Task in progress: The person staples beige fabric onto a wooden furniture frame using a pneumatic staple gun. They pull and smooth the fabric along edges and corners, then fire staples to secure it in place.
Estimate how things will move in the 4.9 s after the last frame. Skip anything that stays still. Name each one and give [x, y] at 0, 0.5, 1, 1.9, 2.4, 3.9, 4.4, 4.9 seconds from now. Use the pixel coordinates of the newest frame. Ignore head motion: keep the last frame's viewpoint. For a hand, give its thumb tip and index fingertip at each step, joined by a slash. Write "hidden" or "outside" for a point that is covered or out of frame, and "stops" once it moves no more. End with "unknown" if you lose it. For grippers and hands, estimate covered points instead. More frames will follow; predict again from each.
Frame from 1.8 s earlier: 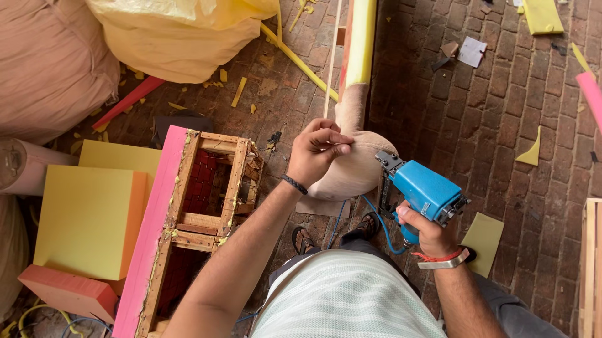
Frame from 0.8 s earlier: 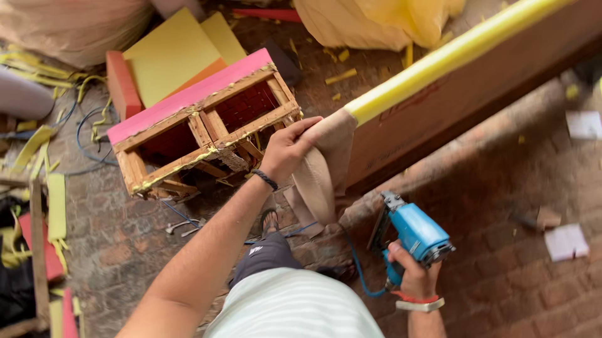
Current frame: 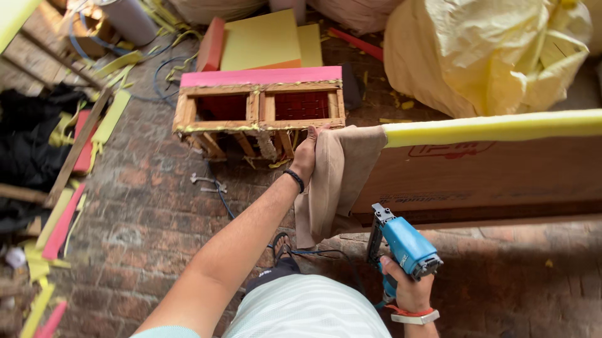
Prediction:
blue pneumatic staple gun: [404, 247] [434, 259] [434, 272] [426, 276] [413, 281] [336, 290] [337, 290] [332, 269]
blue air hose: [325, 252] [372, 285] [372, 293] [364, 288] [354, 291] [294, 283] [300, 280] [295, 309]
beige upholstery fabric: [331, 180] [335, 170] [327, 162] [329, 167] stops
left hand: [310, 124]/[331, 127] [338, 180]/[299, 153] [320, 230]/[314, 224] [311, 247]/[307, 241] [309, 264]/[304, 257] [257, 251]/[260, 251] [261, 251]/[265, 251] [260, 253]/[261, 245]
right hand: [385, 259]/[395, 245] [418, 276]/[421, 258] [420, 288]/[420, 268] [409, 292]/[411, 275] [398, 301]/[401, 275] [315, 301]/[327, 288] [317, 302]/[329, 289] [312, 283]/[323, 269]

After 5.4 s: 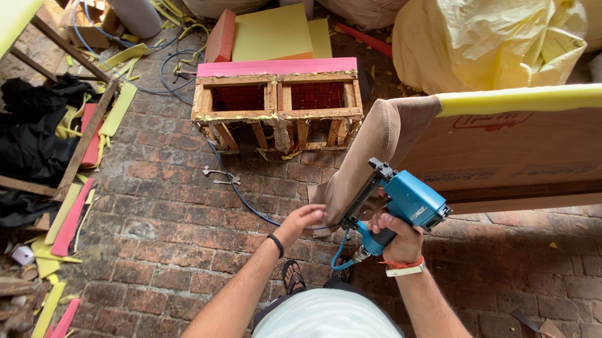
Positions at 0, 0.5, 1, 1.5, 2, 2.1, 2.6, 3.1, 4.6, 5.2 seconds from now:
blue pneumatic staple gun: [404, 200] [410, 182] [327, 162] [196, 139] [157, 78] [156, 68] [102, 40] [63, 19] outside [9, 11]
blue air hose: [336, 257] [362, 249] [314, 252] [190, 225] [88, 190] [92, 182] outside [28, 119] outside [8, 60]
left hand: [321, 213]/[325, 207] [366, 203]/[367, 192] [305, 195]/[284, 157] [182, 178]/[154, 141] [64, 206]/[109, 206] [89, 215]/[104, 214] outside outside outside [0, 32]/outside
right hand: [385, 216]/[380, 192] [394, 202]/[385, 181] [319, 184]/[307, 168] [187, 159]/[181, 147] [164, 78]/[151, 76] [161, 68]/[149, 64] [103, 37]/[91, 33] [63, 19]/[53, 17] outside [8, 15]/[33, 30]

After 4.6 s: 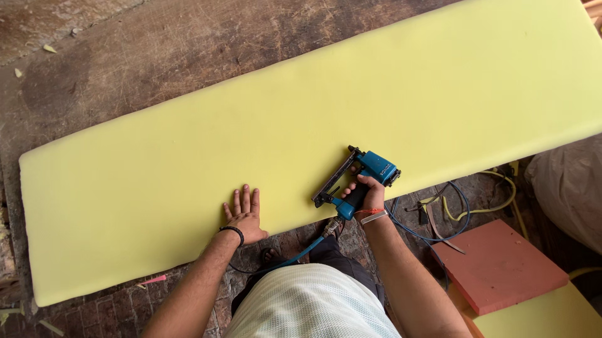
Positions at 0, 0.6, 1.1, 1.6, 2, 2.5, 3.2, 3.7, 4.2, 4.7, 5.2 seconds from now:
blue pneumatic staple gun: [369, 172] [381, 196] [366, 236] outside outside outside outside outside outside outside outside
blue air hose: [299, 255] [308, 271] [289, 289] outside outside outside outside outside outside outside outside
left hand: [266, 236]/[256, 190] [335, 241]/[349, 214] [343, 249]/[356, 212] unknown
right hand: [360, 176]/[352, 171] [368, 207]/[366, 227] outside outside outside outside outside outside outside outside outside

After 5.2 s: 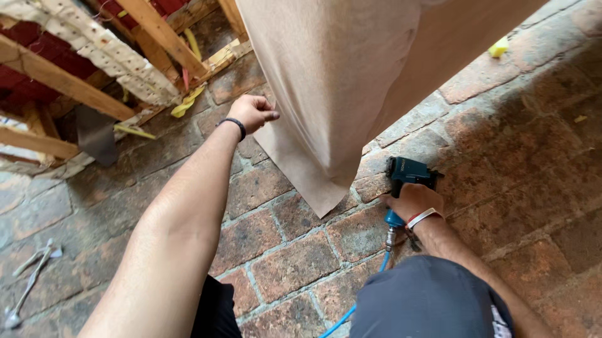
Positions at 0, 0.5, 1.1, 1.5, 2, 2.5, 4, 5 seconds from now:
blue pneumatic staple gun: [409, 178] [412, 175] [412, 175] [412, 175] [412, 175] [412, 175] [414, 186] [394, 170]
blue air hose: [346, 316] [342, 259] [342, 259] [342, 259] [342, 259] [342, 259] [381, 289] hidden
beige upholstery fabric: [329, 84] [324, 83] [321, 75] [322, 72] [320, 83] [321, 84] [311, 73] [321, 37]
left hand: [288, 119]/[278, 104] [292, 107]/[272, 55] [270, 115]/[265, 110] [299, 119]/[273, 106] [300, 137]/[277, 115] [361, 155]/[304, 137] [361, 152]/[306, 137] [361, 146]/[303, 114]
right hand: [378, 200]/[402, 192] [338, 174]/[350, 158] [337, 171]/[346, 161] [339, 167]/[348, 156] [354, 163]/[357, 160] [360, 160]/[367, 158] [401, 191]/[399, 189] [379, 164]/[403, 141]

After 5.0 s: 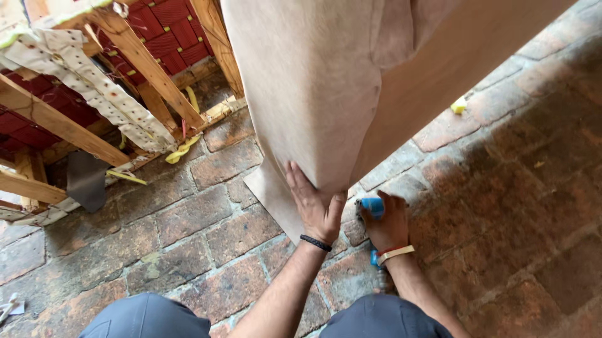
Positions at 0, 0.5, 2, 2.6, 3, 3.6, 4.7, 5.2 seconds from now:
blue pneumatic staple gun: [374, 212] [374, 221] [375, 216] [429, 190] [416, 178] [394, 210] [375, 221] [375, 221]
blue air hose: hidden hidden hidden [373, 270] [391, 277] hidden hidden hidden
beige upholstery fabric: [306, 99] [310, 59] [313, 69] [306, 68] [305, 69] [307, 94] [316, 101] [315, 97]
left hand: [342, 188]/[290, 161] [315, 131]/[279, 81] [371, 141]/[350, 127] [367, 141]/[343, 125] [364, 141]/[339, 124] [310, 160]/[269, 124] [354, 161]/[304, 150] [364, 165]/[348, 158]
right hand: [362, 208]/[381, 186] [365, 136]/[370, 132] [362, 203]/[382, 197] [395, 196]/[402, 194] [391, 184]/[399, 182] [385, 221]/[405, 207] [368, 159]/[369, 159] [367, 162]/[368, 164]

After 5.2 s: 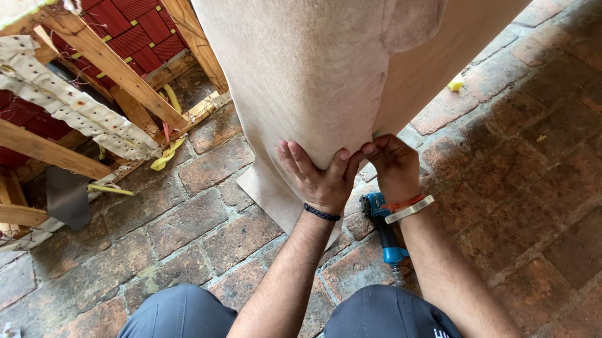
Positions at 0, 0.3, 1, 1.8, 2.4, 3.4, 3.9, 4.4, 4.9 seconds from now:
blue pneumatic staple gun: [380, 214] [384, 208] [414, 184] [398, 194] [378, 224] [385, 215] [394, 199] [383, 207] [380, 209]
blue air hose: hidden hidden [378, 268] hidden hidden hidden [374, 277] [373, 282] hidden
beige upholstery fabric: [306, 84] [300, 78] [294, 82] [295, 103] [298, 101] [293, 104] [292, 103] [288, 112] [291, 118]
left hand: [364, 154]/[348, 149] [359, 149]/[352, 137] [356, 152]/[348, 140] [301, 166]/[259, 140] [296, 172]/[264, 143] [351, 168]/[340, 164] [349, 169]/[339, 166] [344, 183]/[338, 169] [339, 190]/[339, 172]
right hand: [366, 150]/[367, 151] [366, 225]/[386, 211] [387, 189]/[393, 186] [387, 210]/[403, 194] [346, 172]/[349, 167] [377, 237]/[393, 219] [375, 210]/[379, 205] [367, 219]/[367, 212] [365, 217]/[368, 217]

